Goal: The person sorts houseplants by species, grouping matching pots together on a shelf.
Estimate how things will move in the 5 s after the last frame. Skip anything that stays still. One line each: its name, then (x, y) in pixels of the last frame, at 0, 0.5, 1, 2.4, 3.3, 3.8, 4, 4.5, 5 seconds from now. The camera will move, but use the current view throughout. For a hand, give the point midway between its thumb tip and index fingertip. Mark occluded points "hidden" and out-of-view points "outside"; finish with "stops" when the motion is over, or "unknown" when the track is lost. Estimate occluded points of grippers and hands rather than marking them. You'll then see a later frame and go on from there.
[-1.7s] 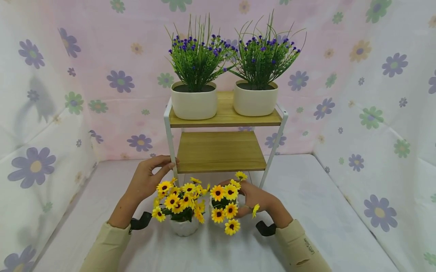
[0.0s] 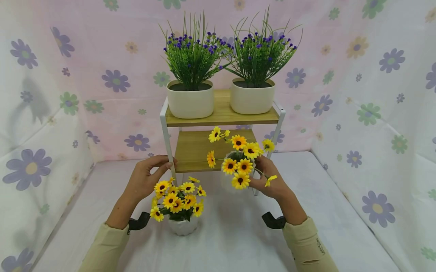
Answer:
yellow daisies in white ribbed pot: (238, 165) (239, 157) (240, 151) (244, 146) stops
right hand: (236, 166) (238, 160) (239, 152) (248, 142) (250, 151) (241, 164) (238, 166) (218, 177) (200, 191)

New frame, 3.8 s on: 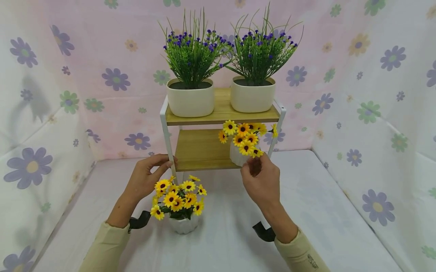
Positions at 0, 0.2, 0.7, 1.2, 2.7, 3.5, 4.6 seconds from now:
yellow daisies in white ribbed pot: (181, 205) (181, 205) (181, 205) (181, 205) (182, 206) (191, 192) (199, 163)
right hand: (242, 162) (238, 164) (219, 176) (201, 189) (176, 212) (187, 198) (195, 170)

